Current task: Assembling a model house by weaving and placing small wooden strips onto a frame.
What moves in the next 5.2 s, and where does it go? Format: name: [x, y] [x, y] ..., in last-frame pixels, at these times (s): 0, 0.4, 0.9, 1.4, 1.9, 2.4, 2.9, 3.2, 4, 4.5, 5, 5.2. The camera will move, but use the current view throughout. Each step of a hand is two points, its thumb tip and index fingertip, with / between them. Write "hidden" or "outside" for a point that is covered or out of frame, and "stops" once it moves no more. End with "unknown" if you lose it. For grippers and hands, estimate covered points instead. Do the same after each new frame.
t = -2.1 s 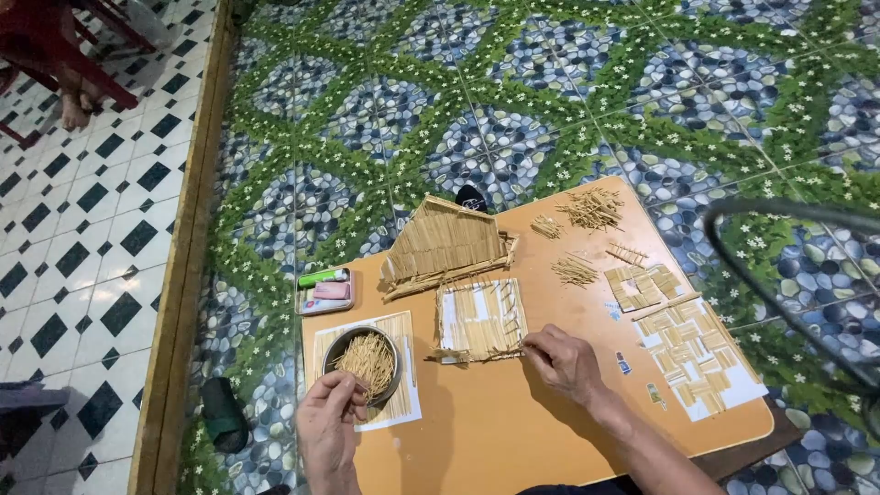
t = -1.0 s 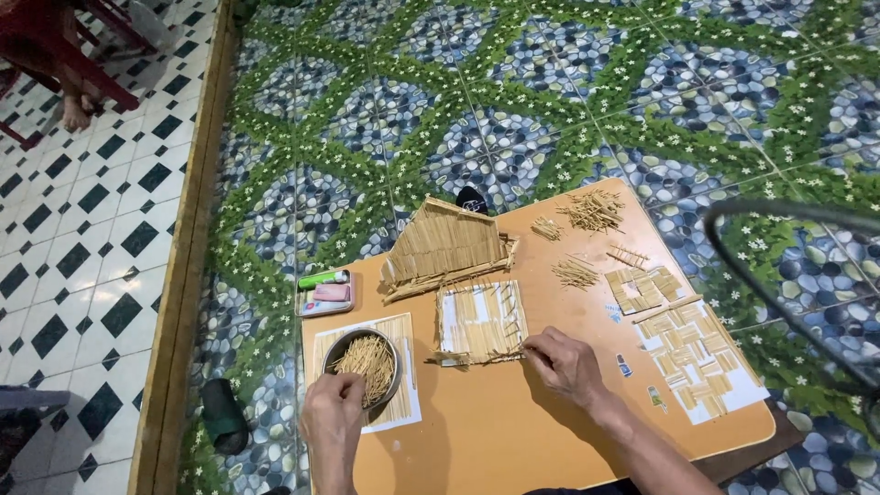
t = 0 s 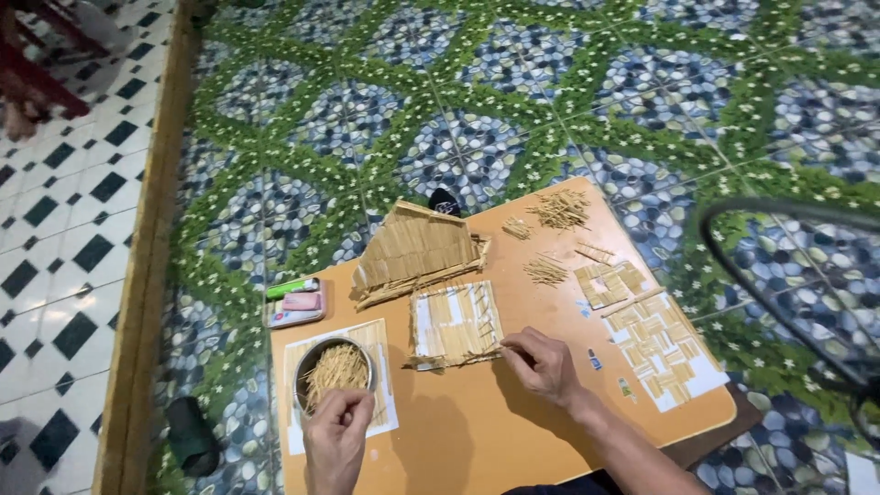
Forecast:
thin wooden stick: [356, 400] [480, 391] [498, 392] [498, 355] [501, 354] [504, 358] stops
left hand: [369, 403]/[372, 404] [463, 406]/[463, 409] [486, 404]/[489, 399] [484, 375]/[478, 356] [488, 374]/[480, 351] [487, 365]/[494, 354] [487, 364]/[495, 355] [485, 364]/[495, 355] [482, 363]/[493, 356] [484, 365]/[495, 358] [500, 373]/[498, 360] [503, 374]/[497, 362]
right hand: [504, 351]/[502, 346] [503, 399]/[497, 388] [513, 384]/[512, 385] [522, 354]/[518, 354] [528, 348]/[522, 345] [528, 354]/[522, 354] [527, 349]/[520, 351] [528, 349]/[518, 350] [522, 343]/[519, 352] [520, 345]/[519, 353] [523, 354]/[513, 342] [524, 359]/[515, 344]

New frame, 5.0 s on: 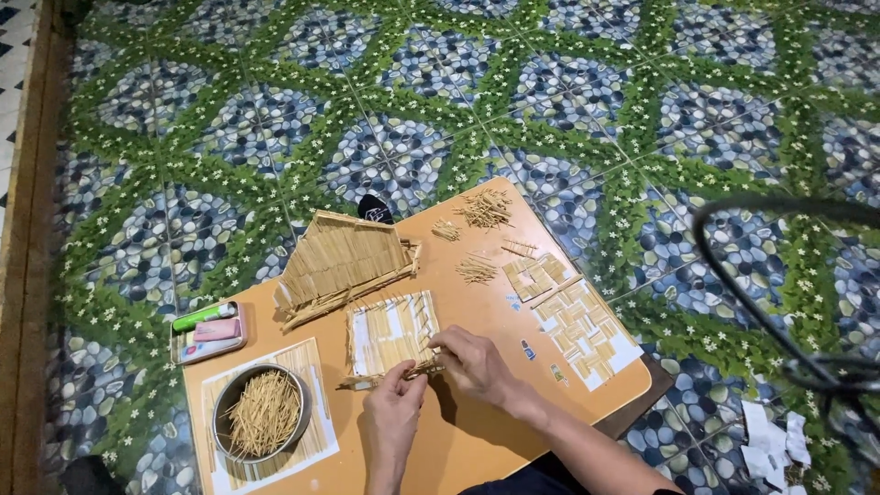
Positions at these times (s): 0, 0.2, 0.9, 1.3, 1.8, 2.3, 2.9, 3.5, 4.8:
left hand: [421, 381]/[417, 368] [424, 381]/[417, 370] [413, 404]/[408, 378] [417, 403]/[415, 373] [417, 406]/[412, 373] [398, 410]/[394, 393] [400, 406]/[398, 392] [393, 379]/[422, 381] [400, 384]/[418, 383]
right hand: [442, 357]/[432, 347] [444, 362]/[433, 349] [444, 365]/[436, 350] [442, 364]/[437, 350] [440, 361]/[436, 353] [430, 363]/[432, 354] [422, 357]/[426, 356] [437, 353]/[439, 356] [438, 364]/[433, 365]

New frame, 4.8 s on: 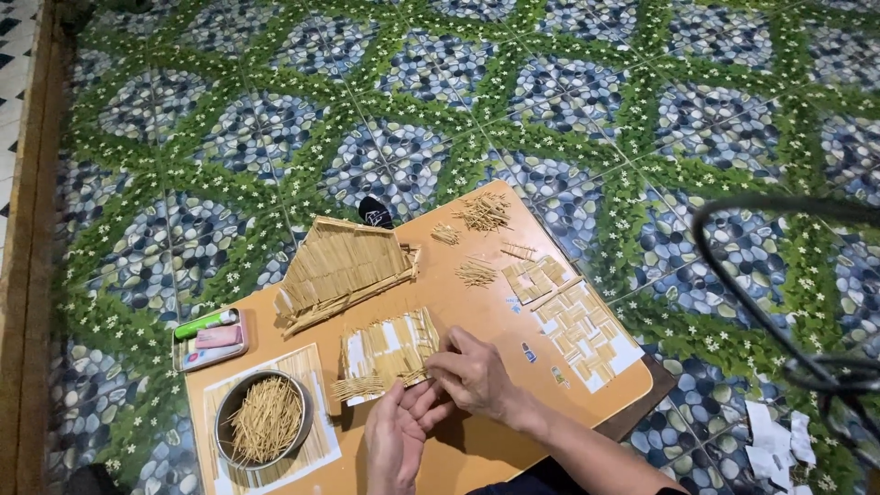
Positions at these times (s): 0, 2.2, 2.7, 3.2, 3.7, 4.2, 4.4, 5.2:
square stick frame with white paper base: [389, 356] [405, 409] [402, 405] [379, 403] [377, 375] [384, 347] [386, 345] [378, 351]
right hand: [433, 367]/[428, 368] [448, 392]/[452, 392] [444, 397]/[453, 401] [447, 399]/[444, 399] [440, 391]/[438, 395] [426, 371]/[430, 379] [424, 365]/[424, 366] [428, 349]/[422, 340]

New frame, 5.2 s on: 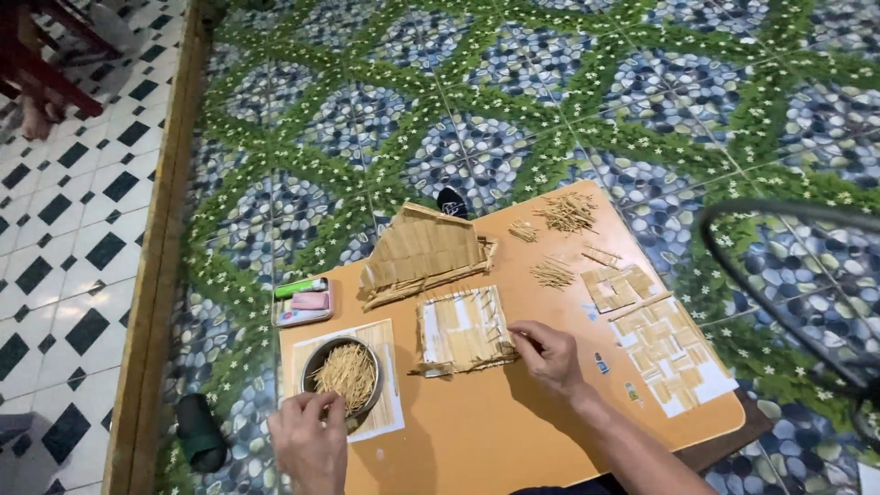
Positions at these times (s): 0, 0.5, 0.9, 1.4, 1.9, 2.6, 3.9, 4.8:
thin wooden stick: hidden hidden hidden hidden hidden hidden [515, 399] [517, 360]
left hand: [338, 402]/[334, 397] [340, 388]/[331, 385] [333, 387]/[332, 391] [322, 394]/[322, 393] [339, 396]/[334, 397] [339, 394]/[334, 396] [502, 402]/[505, 398] [492, 375]/[494, 352]
right hand: [514, 338]/[509, 329] [515, 341]/[508, 329] [514, 342]/[507, 331] [512, 343]/[504, 332] [512, 345]/[505, 334] [514, 346]/[506, 335] [524, 396]/[523, 394] [535, 368]/[527, 360]

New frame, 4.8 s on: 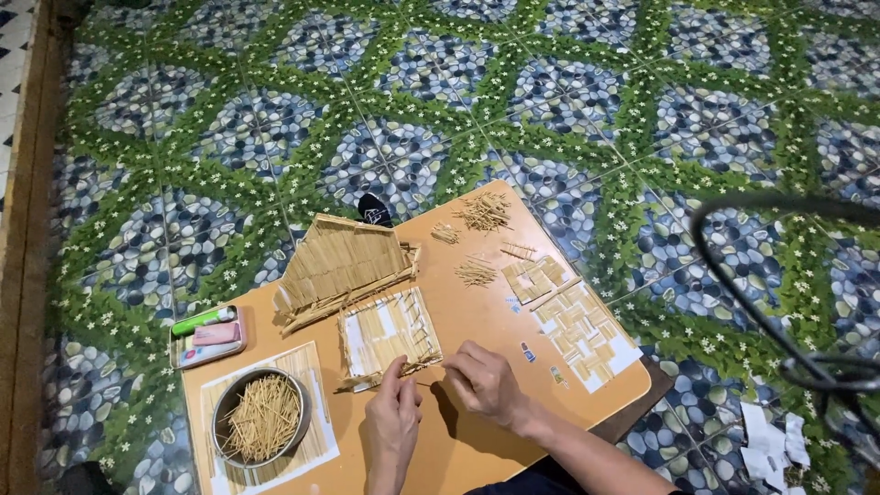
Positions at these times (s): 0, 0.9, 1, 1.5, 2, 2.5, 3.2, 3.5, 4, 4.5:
right hand: [451, 370]/[443, 364] [438, 347]/[436, 349] [442, 355]/[439, 355] [438, 363]/[432, 362] [440, 355]/[430, 345] [437, 351]/[435, 347] [435, 346]/[434, 350] [435, 346]/[432, 347] [439, 349]/[433, 342] [440, 352]/[436, 347]

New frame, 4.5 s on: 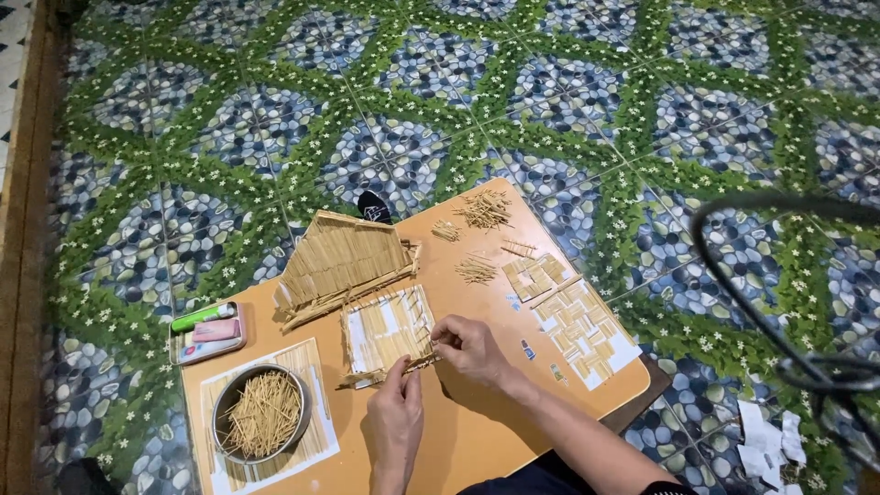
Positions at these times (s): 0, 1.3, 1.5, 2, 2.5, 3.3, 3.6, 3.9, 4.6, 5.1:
thin wooden stick: hidden hidden hidden hidden hidden hidden hidden [251, 443] [419, 400] [428, 404]
left hand: [415, 378]/[408, 363] [415, 382]/[393, 359] [416, 393]/[406, 372] [421, 395]/[409, 365] [376, 411]/[375, 399] [250, 445]/[250, 446] [240, 448]/[242, 446] [244, 451]/[254, 439] [403, 410]/[408, 405] [412, 394]/[408, 370]
right hand: [440, 350]/[436, 344] [437, 361]/[434, 357] [434, 363]/[433, 357] [436, 361]/[433, 357] [425, 365]/[422, 363] [427, 367]/[421, 362] [427, 368]/[419, 363] [425, 369]/[419, 364] [443, 380]/[435, 370] [448, 388]/[446, 387]

